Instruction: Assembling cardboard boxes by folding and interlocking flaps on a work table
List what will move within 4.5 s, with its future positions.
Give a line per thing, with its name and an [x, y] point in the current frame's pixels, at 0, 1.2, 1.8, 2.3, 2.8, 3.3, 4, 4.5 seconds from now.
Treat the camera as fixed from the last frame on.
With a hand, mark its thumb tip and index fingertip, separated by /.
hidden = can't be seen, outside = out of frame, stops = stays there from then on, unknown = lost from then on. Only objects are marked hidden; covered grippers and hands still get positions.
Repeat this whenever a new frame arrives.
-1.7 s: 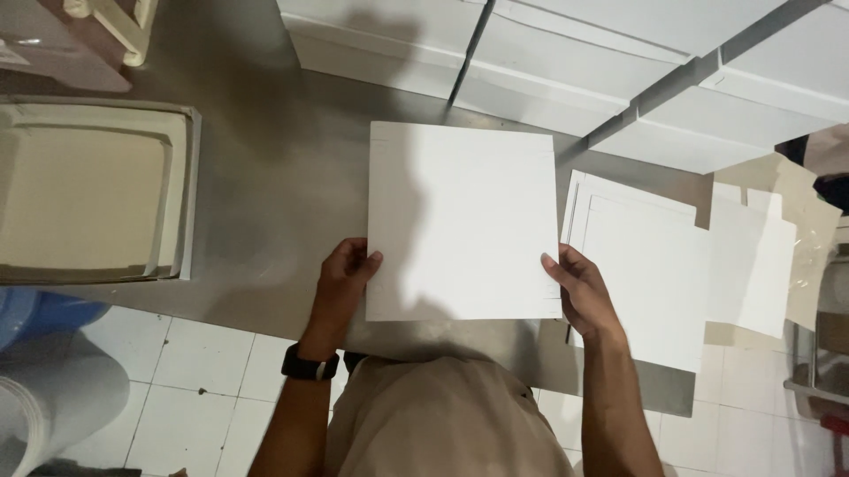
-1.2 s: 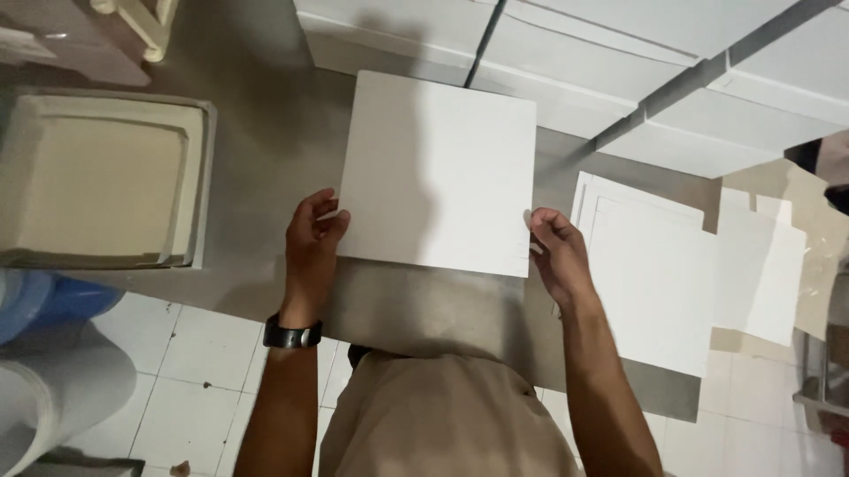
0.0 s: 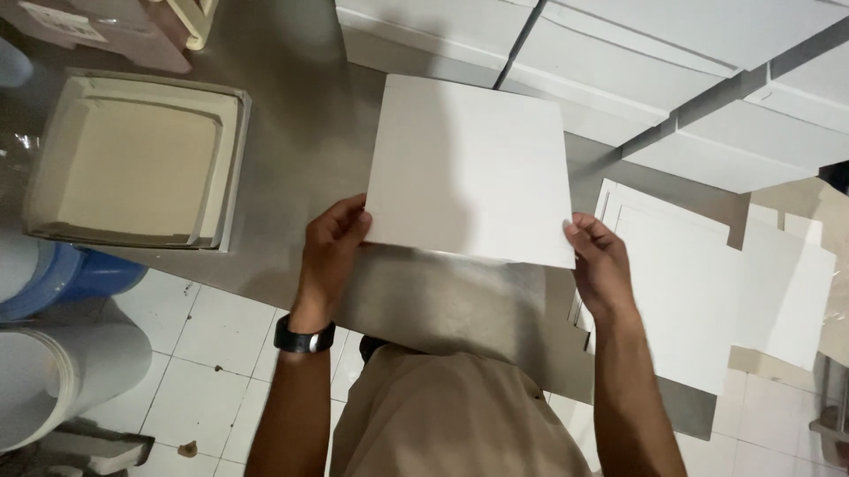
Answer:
flat white-and-brown cardboard lid sheet: [471, 170] [467, 172] [465, 174] [473, 174] [687, 212] [720, 222] [505, 222] [499, 224]
open white cardboard box base: hidden hidden hidden hidden [464, 176] [395, 154] [311, 131] [311, 131]
left hand: [367, 213]/[369, 198] [375, 220]/[366, 205] [384, 229]/[379, 216] [390, 234]/[382, 224] [468, 303]/[476, 252] [367, 242]/[377, 243] [416, 284]/[419, 260] [425, 274]/[421, 249]
right hand: [567, 224]/[563, 221] [545, 243]/[543, 238] [538, 249]/[539, 250] [542, 258]/[550, 251] [689, 319]/[697, 303] [717, 328]/[740, 285] [497, 331]/[497, 302] [504, 322]/[507, 295]

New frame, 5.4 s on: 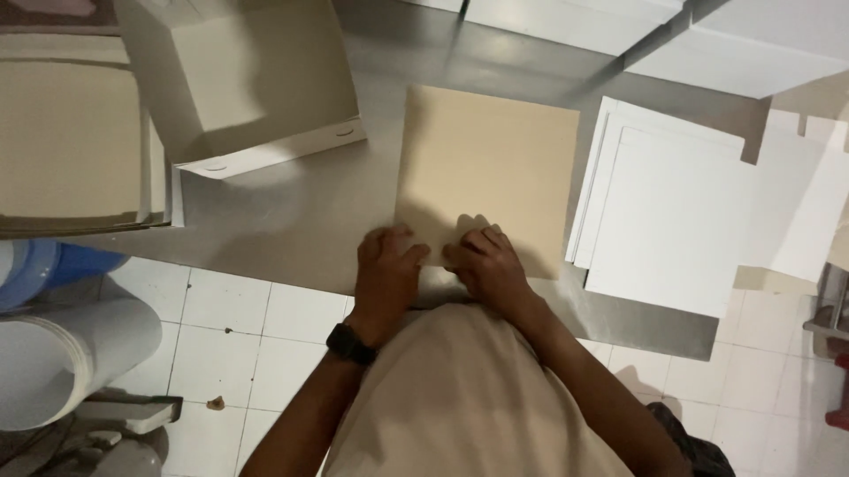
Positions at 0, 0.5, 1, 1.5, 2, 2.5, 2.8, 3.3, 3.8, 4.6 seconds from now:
left hand: [413, 261]/[424, 249] [434, 257]/[435, 256] [439, 261]/[447, 257] [478, 263]/[483, 256] [435, 254]/[433, 252] [445, 254]/[447, 251] [465, 256]/[466, 251] [439, 253]/[439, 253] [450, 247]/[440, 246] [452, 265]/[458, 251]
right hand: [451, 258]/[456, 258] [477, 265]/[485, 258] [511, 272]/[507, 257] [487, 261]/[488, 263] [529, 268]/[534, 267] [519, 267]/[523, 260] [494, 262]/[497, 253] [520, 265]/[526, 259] [530, 260]/[540, 249] [496, 259]/[499, 253]

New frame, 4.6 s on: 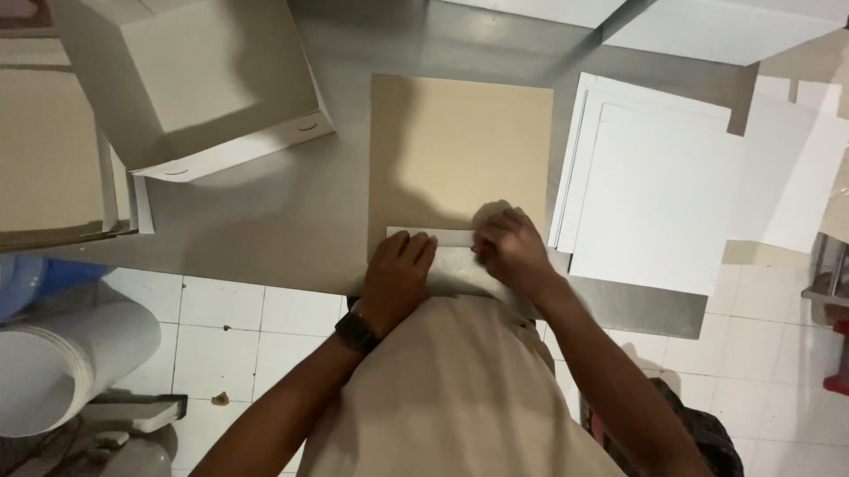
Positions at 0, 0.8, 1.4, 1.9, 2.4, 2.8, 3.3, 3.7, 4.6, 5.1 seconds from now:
flat white-and-brown cardboard lid sheet: [460, 167] [461, 187] [463, 175] [456, 185] [469, 190] [470, 193] [464, 185] [468, 191] [442, 187] [434, 186]
right hand: [476, 250]/[478, 244] [467, 248]/[463, 229] [524, 240]/[521, 228] [499, 245]/[502, 244] [479, 255]/[480, 250] [427, 239]/[426, 238] [475, 279]/[474, 272] [555, 257]/[557, 250] [520, 259]/[519, 251] [515, 262]/[518, 248]

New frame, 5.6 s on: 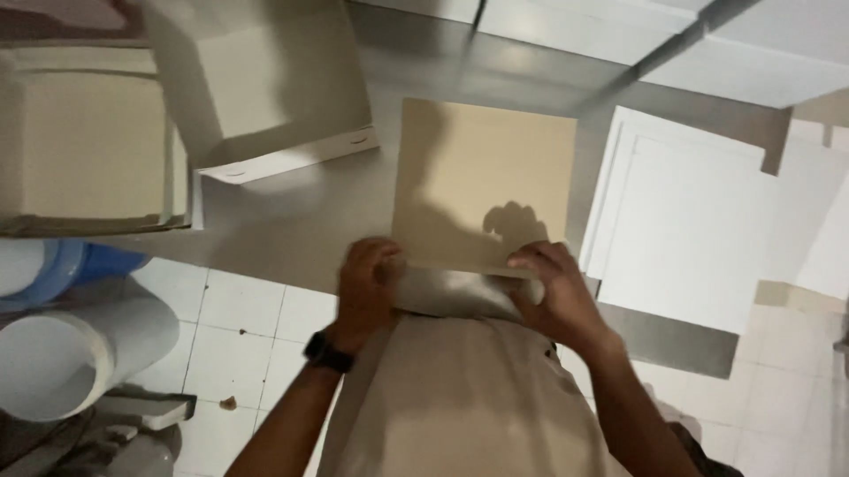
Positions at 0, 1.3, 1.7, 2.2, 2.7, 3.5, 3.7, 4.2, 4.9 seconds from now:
flat white-and-brown cardboard lid sheet: [484, 188] [477, 186] [480, 185] [484, 186] [488, 189] [518, 203] [524, 207] [498, 188] [494, 187]
left hand: [397, 259]/[402, 252] [411, 259]/[406, 259] [407, 257]/[387, 244] [413, 260]/[393, 242] [436, 275]/[440, 239] [469, 239]/[475, 251] [440, 223]/[461, 230] [442, 266]/[450, 252] [443, 259]/[452, 254]
right hand: [513, 286]/[506, 259] [449, 270]/[443, 272] [448, 274]/[444, 277] [453, 276]/[446, 274] [578, 276]/[578, 250] [581, 278]/[582, 276] [599, 263]/[591, 268] [516, 267]/[510, 273] [497, 271]/[486, 265]

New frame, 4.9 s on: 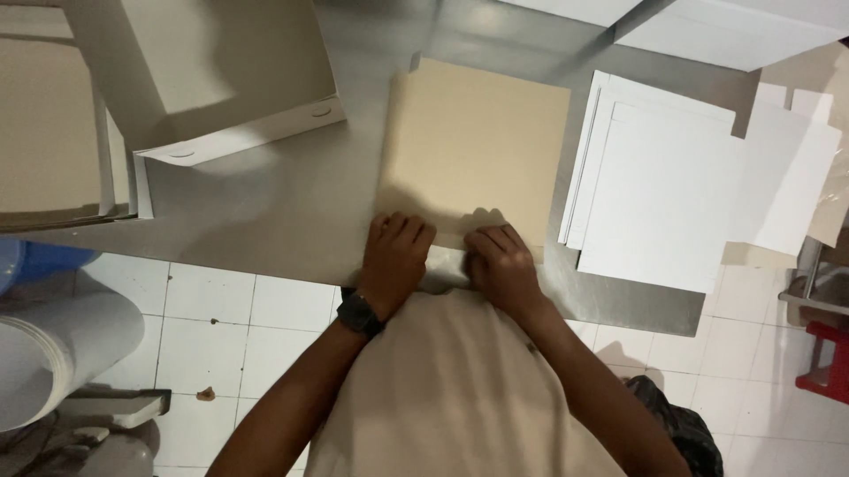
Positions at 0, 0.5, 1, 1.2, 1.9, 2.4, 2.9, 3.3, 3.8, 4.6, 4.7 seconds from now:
left hand: [421, 238]/[430, 232] [456, 233]/[457, 230] [425, 243]/[421, 226] [421, 242]/[415, 227] [437, 244]/[446, 236] [439, 242]/[447, 236] [436, 243]/[445, 237] [435, 241]/[443, 238] [426, 227]/[418, 238] [415, 230]/[424, 229] [413, 238]/[425, 230]
right hand: [477, 247]/[466, 242] [478, 238]/[468, 224] [509, 253]/[503, 236] [520, 250]/[511, 242] [475, 246]/[467, 238] [456, 247]/[459, 232] [477, 249]/[478, 236] [524, 253]/[527, 240] [529, 242]/[531, 231] [523, 237]/[525, 208] [523, 237]/[521, 209]

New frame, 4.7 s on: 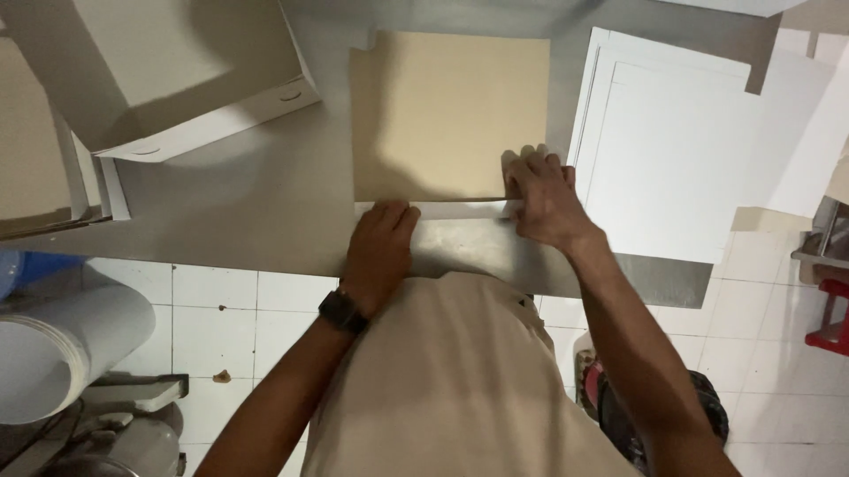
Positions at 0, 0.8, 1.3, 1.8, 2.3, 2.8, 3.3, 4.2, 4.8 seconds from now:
flat white-and-brown cardboard lid sheet: [451, 129] [448, 126] [447, 125] [448, 126] [448, 125] [446, 123] [446, 124] [437, 118] [434, 118]
left hand: [402, 225]/[414, 216] [400, 233]/[417, 217] [405, 233]/[425, 215] [407, 232]/[426, 215] [401, 238]/[426, 215] [400, 237]/[426, 214] [401, 237]/[426, 213] [398, 233]/[412, 217] [381, 227]/[392, 216]
right hand: [519, 218]/[515, 189] [497, 217]/[514, 187] [500, 217]/[512, 186] [495, 218]/[493, 190] [508, 216]/[508, 188] [510, 212]/[518, 208] [500, 212]/[510, 215] [487, 205]/[493, 208] [466, 207]/[471, 205]

